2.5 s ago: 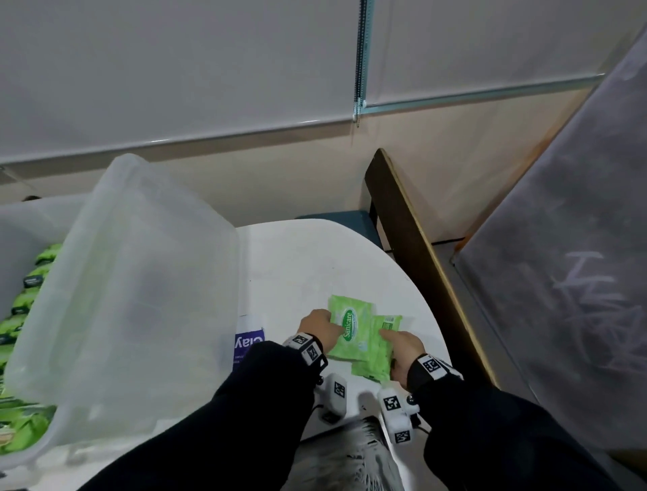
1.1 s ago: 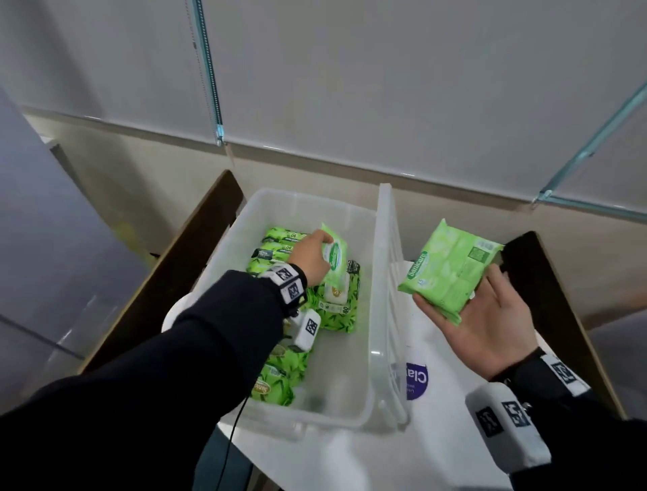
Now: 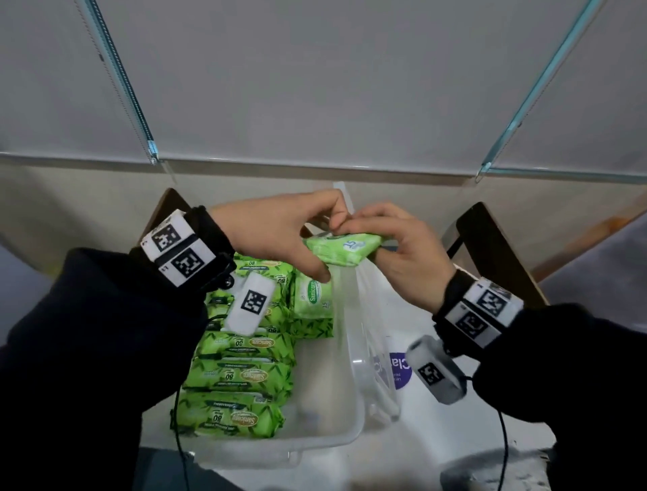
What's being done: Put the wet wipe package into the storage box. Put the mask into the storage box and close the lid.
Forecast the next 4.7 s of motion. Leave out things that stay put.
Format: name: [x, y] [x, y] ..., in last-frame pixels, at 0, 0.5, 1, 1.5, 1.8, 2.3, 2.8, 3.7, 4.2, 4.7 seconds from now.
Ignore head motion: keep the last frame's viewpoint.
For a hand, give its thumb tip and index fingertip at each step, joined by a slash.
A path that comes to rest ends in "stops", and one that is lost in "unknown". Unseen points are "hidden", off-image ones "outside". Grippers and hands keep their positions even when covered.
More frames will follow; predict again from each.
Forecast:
small green wet wipe pack: [344, 248] [318, 239] [322, 290] [340, 294] stops
translucent plastic box lid: [364, 314] [364, 314] [364, 314] [363, 290] [407, 288] [483, 316] [460, 327] [501, 330] stops
translucent plastic storage box: [268, 344] [268, 344] [268, 344] [268, 344] [268, 344] [259, 321] [294, 327] [318, 335] stops
blue tray of white masks: [500, 474] [500, 474] [500, 474] [500, 474] [500, 474] [500, 474] [500, 474] [510, 467] [541, 388] [369, 318]
left hand: [333, 280]/[335, 232] [312, 280]/[302, 243] [321, 318]/[310, 291] [364, 243]/[347, 239] [399, 271]/[380, 265] [361, 314]/[340, 282] [383, 327]/[365, 282] outside/[531, 429] [610, 449]/[526, 354] [378, 321]/[347, 322]
right hand: [362, 246]/[341, 228] [355, 259]/[380, 235] [346, 323]/[360, 292] [349, 329]/[360, 298] [422, 337]/[418, 305] [511, 360]/[487, 352] [488, 375]/[487, 365] [555, 432]/[552, 437] [599, 349]/[588, 356] [416, 356]/[415, 350]

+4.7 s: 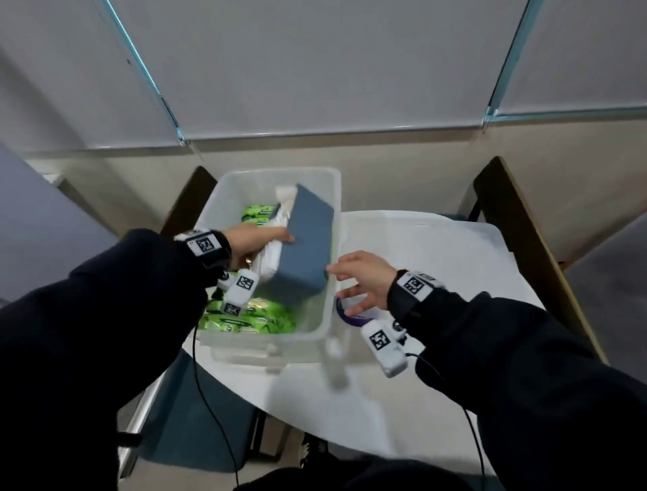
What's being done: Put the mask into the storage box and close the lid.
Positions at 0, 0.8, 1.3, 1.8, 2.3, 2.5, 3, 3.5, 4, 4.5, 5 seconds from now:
small green wet wipe pack: [309, 239] [309, 239] [309, 239] [309, 239] [309, 239] [309, 239] [309, 239] [309, 239] [309, 239] [326, 220] [331, 218]
translucent plastic box lid: [430, 258] [430, 258] [430, 258] [430, 258] [430, 258] [430, 258] [430, 258] [430, 258] [440, 274] [466, 217] [506, 197]
translucent plastic storage box: [268, 263] [268, 263] [268, 263] [268, 263] [268, 263] [268, 263] [268, 263] [268, 263] [274, 253] [293, 254] [333, 235]
blue tray of white masks: [298, 243] [301, 274] [303, 293] [306, 296] [300, 298] [301, 298] [306, 302] [303, 299] [303, 299] [346, 268] [396, 241]
right hand: [326, 270]/[335, 269] [327, 284]/[335, 266] [324, 282]/[334, 265] [323, 283]/[334, 264] [324, 281]/[332, 265] [324, 279]/[334, 264] [324, 280]/[333, 268] [371, 286]/[368, 296] [432, 328]/[431, 314] [465, 233]/[476, 232] [516, 173]/[521, 189]

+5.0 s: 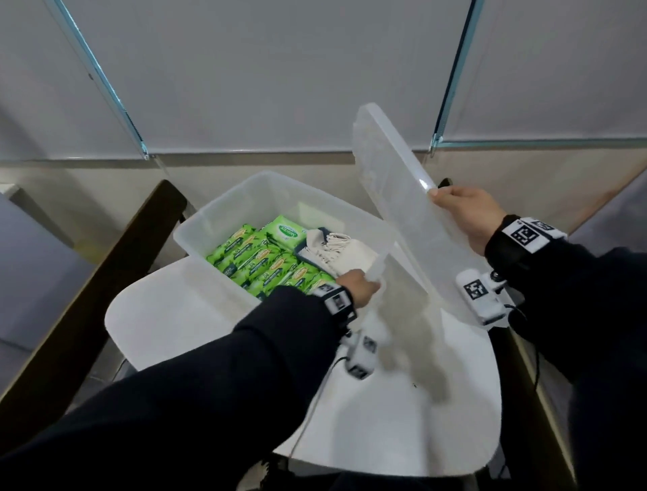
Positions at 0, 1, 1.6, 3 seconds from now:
translucent plastic box lid: [420, 213] [313, 232] [311, 246] [333, 262]
translucent plastic storage box: [286, 248] [326, 297] stops
left hand: [380, 283]/[364, 287] [211, 226]/[204, 223] [220, 228]/[223, 225] [243, 272]/[222, 248]
right hand: [429, 192]/[432, 206] [283, 274]/[293, 259] [380, 260]/[408, 272] [414, 267]/[441, 247]

